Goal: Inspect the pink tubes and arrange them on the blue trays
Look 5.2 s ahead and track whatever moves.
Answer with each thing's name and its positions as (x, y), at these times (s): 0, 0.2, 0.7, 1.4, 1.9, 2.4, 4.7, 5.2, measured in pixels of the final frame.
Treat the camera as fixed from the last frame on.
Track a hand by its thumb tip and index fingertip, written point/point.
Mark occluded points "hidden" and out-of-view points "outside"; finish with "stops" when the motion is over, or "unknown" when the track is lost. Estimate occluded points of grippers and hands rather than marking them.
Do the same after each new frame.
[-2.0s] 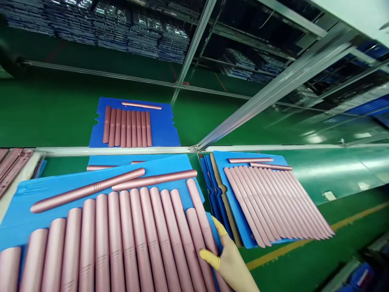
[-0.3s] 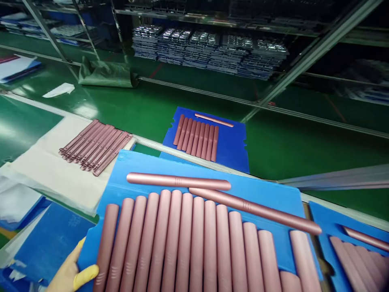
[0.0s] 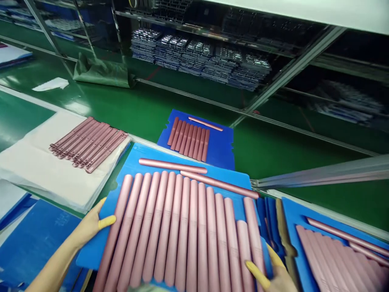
blue tray of pink tubes: (179, 227) (180, 214) (174, 207) (183, 209) stops
pink tube: (255, 239) (248, 241) (235, 237) (234, 233) stops
pink tube: (246, 260) (238, 262) (217, 247) (215, 240) (224, 229) (224, 221) stops
pair of pink tubes: (196, 175) (196, 168) (190, 171) (190, 170) (190, 170) (190, 170) hidden outside
left hand: (116, 212)/(113, 195) (129, 197)/(126, 183) (136, 192)/(131, 181) (144, 236)/(152, 221) (135, 238)/(146, 227) (140, 232)/(149, 217) unknown
right hand: (250, 256)/(263, 240) (239, 236)/(251, 223) (222, 229)/(231, 221) outside (222, 283)/(218, 274) (205, 276)/(200, 265) (228, 260)/(227, 239) outside/(211, 259)

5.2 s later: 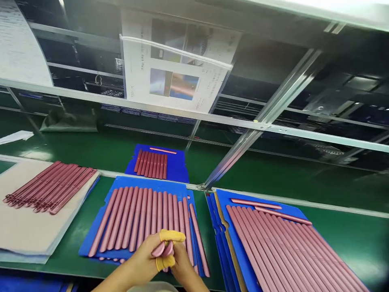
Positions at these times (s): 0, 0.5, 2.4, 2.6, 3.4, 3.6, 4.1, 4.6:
blue tray of pink tubes: (143, 221) (143, 221) (143, 221) (143, 221) (143, 221) (143, 221) (149, 216) (145, 219)
pink tube: (199, 239) (199, 239) (199, 239) (199, 239) (197, 238) (196, 237) (196, 229) (196, 227)
pair of pink tubes: (163, 249) (151, 243) (154, 183) stops
left hand: (172, 258)/(179, 237) (156, 242)/(162, 222) unknown
right hand: (163, 252)/(159, 234) (154, 245)/(154, 224) (142, 184)/(140, 181) (151, 189)/(151, 183) (203, 270)/(204, 259) (204, 269)/(204, 259) (198, 254)/(195, 246) (196, 250)/(194, 246)

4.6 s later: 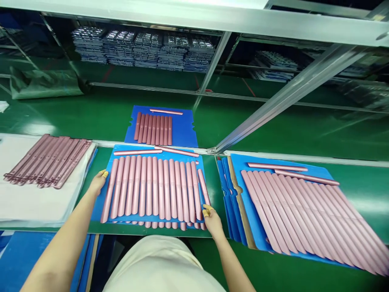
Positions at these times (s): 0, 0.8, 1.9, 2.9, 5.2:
blue tray of pink tubes: (152, 187) (149, 187) (149, 187) (144, 188) (193, 201)
pink tube: (204, 190) (209, 197) stops
pink tube: (196, 191) (188, 190) (188, 190) (191, 191) (304, 261)
pair of pink tubes: (157, 151) (156, 152) (156, 152) (154, 151) (219, 153)
right hand: (205, 210)/(202, 205) (188, 206)/(187, 199) (168, 201)/(162, 200) (207, 207)/(206, 204) outside/(318, 286)

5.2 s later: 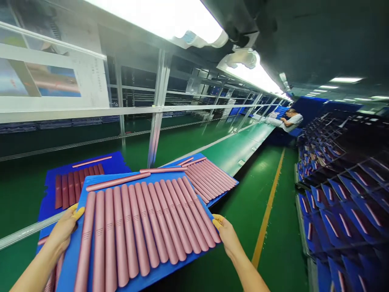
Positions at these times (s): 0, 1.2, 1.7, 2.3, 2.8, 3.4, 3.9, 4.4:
blue tray of pink tubes: (139, 225) (201, 187) (202, 180) stops
blue tray of pink tubes: (49, 260) (49, 260) (49, 260) (49, 260) (102, 251) (101, 248) stops
pink tube: (160, 215) (160, 215) (160, 215) (156, 207) (156, 224) (155, 225) (152, 223) (152, 223)
pair of pink tubes: (142, 175) (188, 162) stops
left hand: (96, 205)/(95, 200) (169, 180)/(165, 180) (145, 197)/(142, 194) outside outside outside/(107, 275) outside/(124, 268) (128, 285)/(131, 258)

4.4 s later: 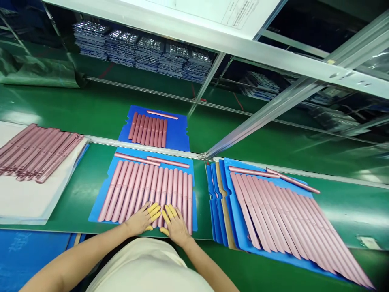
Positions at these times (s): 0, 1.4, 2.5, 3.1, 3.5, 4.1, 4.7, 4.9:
blue tray of pink tubes: (148, 191) (154, 196) (157, 192) stops
left hand: (152, 227)/(162, 214) (109, 180)/(106, 180) (116, 193)/(118, 181) unknown
right hand: (162, 228)/(162, 211) (197, 204)/(196, 199) (153, 208)/(147, 201) (117, 221)/(109, 217) (117, 233)/(106, 229) (131, 231)/(123, 224) (99, 246)/(98, 245) (96, 245)/(96, 243)

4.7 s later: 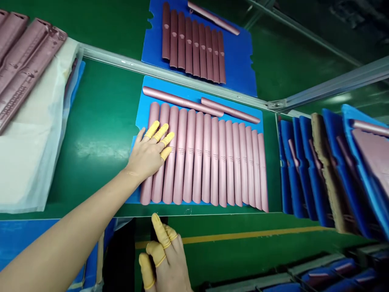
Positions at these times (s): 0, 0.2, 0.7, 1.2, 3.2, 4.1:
pink tube: (160, 158) (160, 158) (160, 158) (167, 164) hidden hidden
left hand: (169, 148)/(173, 135) (169, 148)/(172, 135) (169, 148)/(170, 134) (157, 161)/(145, 145) unknown
right hand: (151, 250)/(148, 249) (146, 248)/(144, 244) (156, 211)/(153, 207) (172, 221)/(170, 231) unknown

